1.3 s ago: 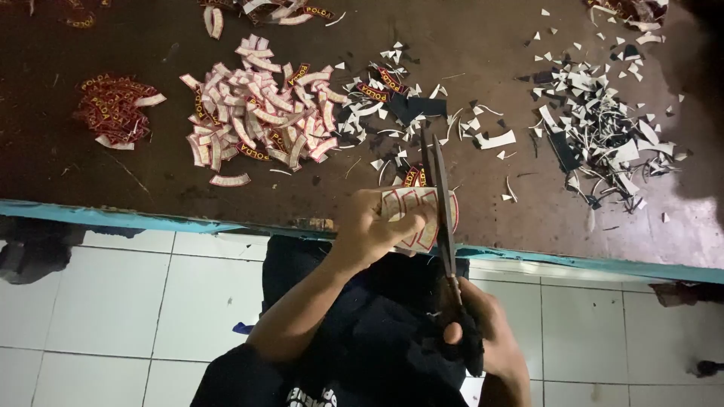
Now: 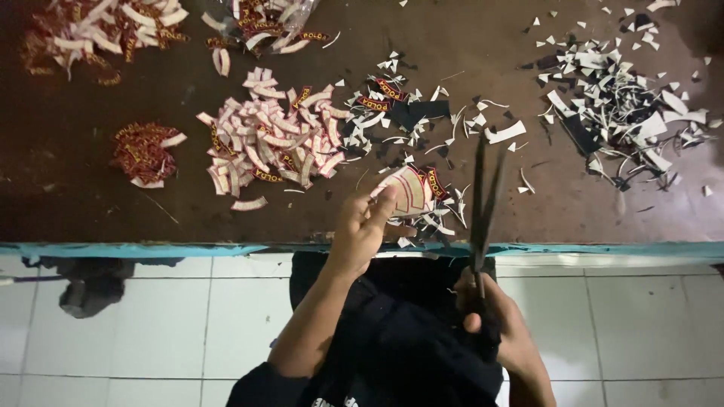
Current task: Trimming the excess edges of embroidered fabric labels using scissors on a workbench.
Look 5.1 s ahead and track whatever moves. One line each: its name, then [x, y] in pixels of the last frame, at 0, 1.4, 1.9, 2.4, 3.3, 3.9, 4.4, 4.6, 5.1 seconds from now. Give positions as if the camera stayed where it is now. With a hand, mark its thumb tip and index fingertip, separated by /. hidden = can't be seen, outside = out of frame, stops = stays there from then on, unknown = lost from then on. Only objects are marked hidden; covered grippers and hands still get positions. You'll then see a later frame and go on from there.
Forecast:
large scissors with black handles: [478, 251] [438, 264] [438, 263] [440, 258] [441, 259] [442, 258] [445, 254] stops
white-backed embroidered label piece with red outlines: [404, 192] [400, 192] [398, 194] [401, 189] [404, 199] [403, 204] [416, 213] [417, 215] [419, 219]
left hand: [391, 195]/[379, 226] [415, 215]/[410, 198] [414, 217]/[408, 203] [409, 218]/[405, 199] [414, 213]/[382, 238] [408, 209]/[401, 223] [418, 219]/[393, 240] [418, 218]/[399, 237] [417, 210]/[422, 214]
right hand: [474, 319]/[458, 295] [445, 334]/[443, 325] [442, 330]/[445, 325] [437, 323]/[453, 322] [448, 333]/[455, 324] [444, 327]/[453, 324] [450, 326]/[463, 319] [452, 324]/[462, 321] [456, 320]/[464, 313]

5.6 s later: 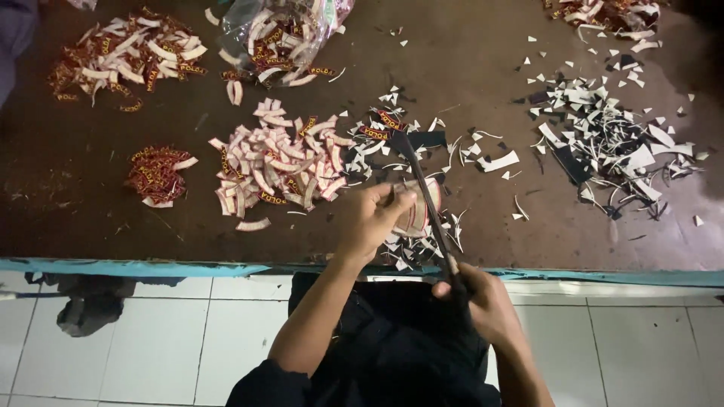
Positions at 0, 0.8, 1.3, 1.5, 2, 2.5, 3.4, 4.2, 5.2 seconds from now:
large scissors with black handles: [443, 246] [436, 269] [415, 267] [411, 261] [415, 261] [419, 255] [423, 261] [422, 265] [421, 268]
white-backed embroidered label piece with red outlines: [411, 207] [389, 193] [382, 187] [379, 188] [385, 187] [385, 184] [392, 206] [399, 227] [395, 236]
left hand: [412, 195]/[412, 199] [383, 203]/[385, 187] [384, 212]/[386, 204] [385, 216]/[382, 204] [389, 212]/[387, 199] [388, 208]/[387, 198] [390, 220]/[393, 223] [394, 230]/[396, 232] [391, 222]/[395, 228]
right hand: [435, 284]/[445, 296] [437, 328]/[440, 326] [420, 329]/[421, 324] [415, 326]/[424, 325] [420, 326]/[428, 323] [419, 318]/[436, 321] [427, 330]/[440, 325] [431, 337]/[440, 327] [435, 343]/[442, 330]

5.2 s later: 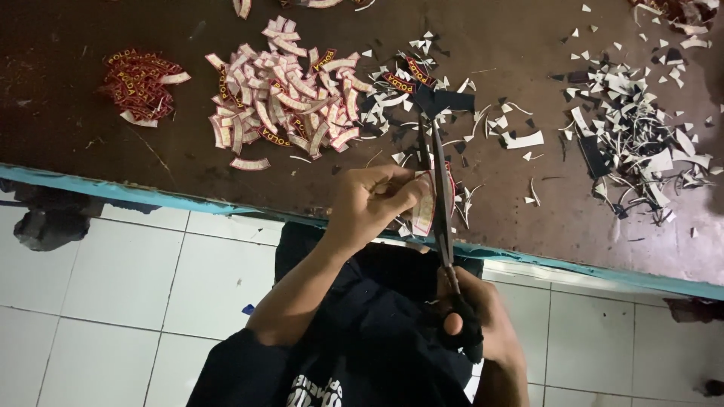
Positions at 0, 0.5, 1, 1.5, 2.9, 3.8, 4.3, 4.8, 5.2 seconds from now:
large scissors with black handles: [445, 243] [446, 243] [446, 243] [448, 239] [449, 249] [454, 248] [456, 247] [453, 248] [464, 245]
white-backed embroidered label piece with red outlines: [425, 205] [427, 206] [428, 205] [423, 206] [437, 177] [435, 196] [439, 198] [441, 197] [426, 192]
curved white label with red border: hidden hidden hidden [446, 193] hidden [448, 174] stops
left hand: [425, 189]/[425, 195] [423, 195]/[426, 192] [425, 192]/[428, 188] [418, 189]/[419, 200] [425, 188]/[430, 178] [432, 204]/[435, 199] [437, 203]/[439, 198] [441, 201]/[442, 199] [421, 195]/[431, 182]
right hand: [456, 325]/[452, 308] [457, 326]/[452, 310] [450, 323]/[452, 311] [450, 315]/[458, 306] [447, 310]/[441, 308] [468, 320]/[451, 314] [471, 321]/[451, 315] [455, 313]/[452, 314] [435, 299]/[441, 287]

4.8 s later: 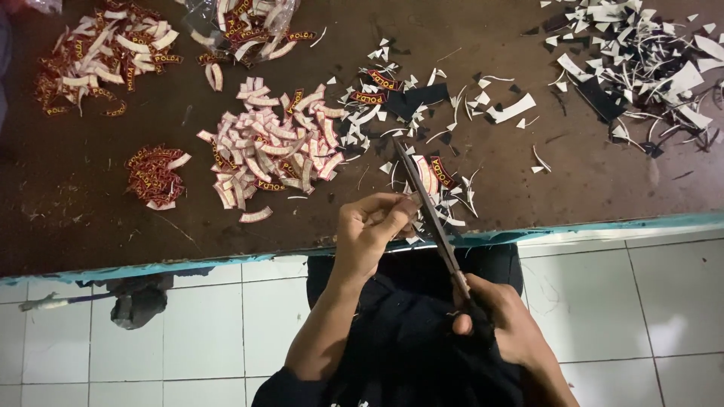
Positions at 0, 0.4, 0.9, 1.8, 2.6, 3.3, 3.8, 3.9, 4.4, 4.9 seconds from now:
large scissors with black handles: [445, 249] [463, 240] [449, 257] [436, 258] [436, 259] [438, 257] [447, 253] [440, 252] [429, 265] [426, 258]
white-backed embroidered label piece with red outlines: [412, 203] [398, 202] [387, 193] [393, 200] [389, 208] [389, 205] [384, 208] [383, 204] [385, 189] [393, 193]
left hand: [411, 208]/[416, 205] [394, 206]/[399, 191] [398, 205]/[398, 200] [401, 212]/[400, 213] [407, 219]/[412, 210] [406, 221]/[413, 209] [406, 214]/[393, 215] [402, 209]/[396, 207] [383, 206]/[385, 193] [393, 213]/[393, 201]
right hand: [455, 317]/[466, 315] [446, 303]/[451, 288] [461, 332]/[451, 320] [442, 332]/[446, 326] [447, 335]/[457, 329] [444, 328]/[458, 327] [447, 319]/[455, 321] [445, 321]/[451, 323] [444, 333]/[447, 328] [437, 325]/[449, 321]

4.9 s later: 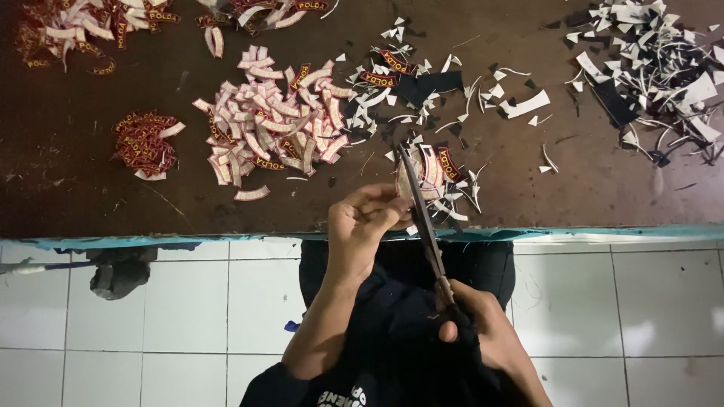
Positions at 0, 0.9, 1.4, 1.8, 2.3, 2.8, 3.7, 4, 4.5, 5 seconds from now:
large scissors with black handles: [433, 254] [433, 251] [434, 247] [436, 247] [438, 247] [439, 250] [446, 245] [447, 243] [449, 251] [449, 249]
white-backed embroidered label piece with red outlines: [405, 184] [406, 183] [405, 181] [412, 185] [415, 191] [416, 213] [431, 220] [432, 220] [436, 229] [438, 229]
left hand: [405, 205]/[404, 193] [407, 205]/[400, 189] [409, 206]/[406, 194] [413, 212]/[410, 198] [417, 216]/[419, 206] [413, 206]/[416, 196] [424, 209]/[433, 205] [427, 210]/[436, 205] [429, 219]/[436, 217] [431, 219]/[440, 216]

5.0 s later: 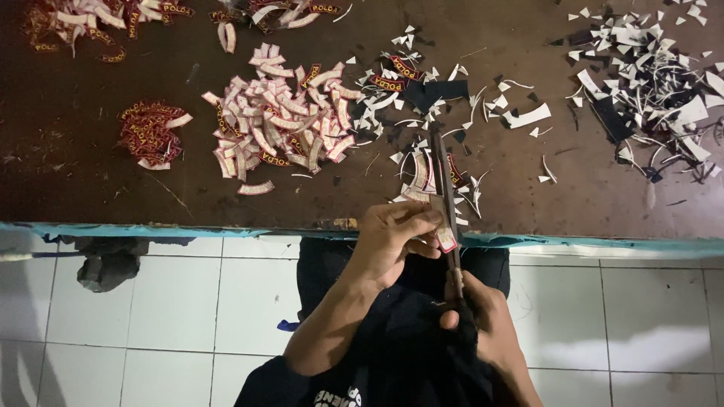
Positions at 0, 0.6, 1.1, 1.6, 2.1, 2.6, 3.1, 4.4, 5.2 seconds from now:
large scissors with black handles: [452, 249] [498, 239] [472, 251] [465, 245] [463, 247] [437, 253] [435, 248] [444, 242] [440, 253]
white-backed embroidered label piece with red outlines: [443, 228] [367, 176] hidden hidden hidden hidden hidden hidden hidden
curved white label with red border: [436, 168] [436, 168] [429, 170] [398, 158] [390, 173] [405, 189] [410, 197] [412, 197] [407, 188]
left hand: [437, 217]/[445, 215] [363, 178]/[365, 170] [428, 178]/[406, 176] [407, 168]/[409, 167] [407, 184]/[401, 163] [413, 195]/[410, 176] [413, 203]/[417, 183] [415, 201]/[419, 184] [411, 199]/[399, 185]
right hand: [445, 312]/[457, 310] [468, 293]/[473, 273] [456, 291]/[471, 314] [450, 285]/[455, 301] [456, 290]/[454, 298] [436, 321]/[440, 314] [438, 321]/[442, 310] [436, 303]/[452, 306] [442, 322]/[443, 315]

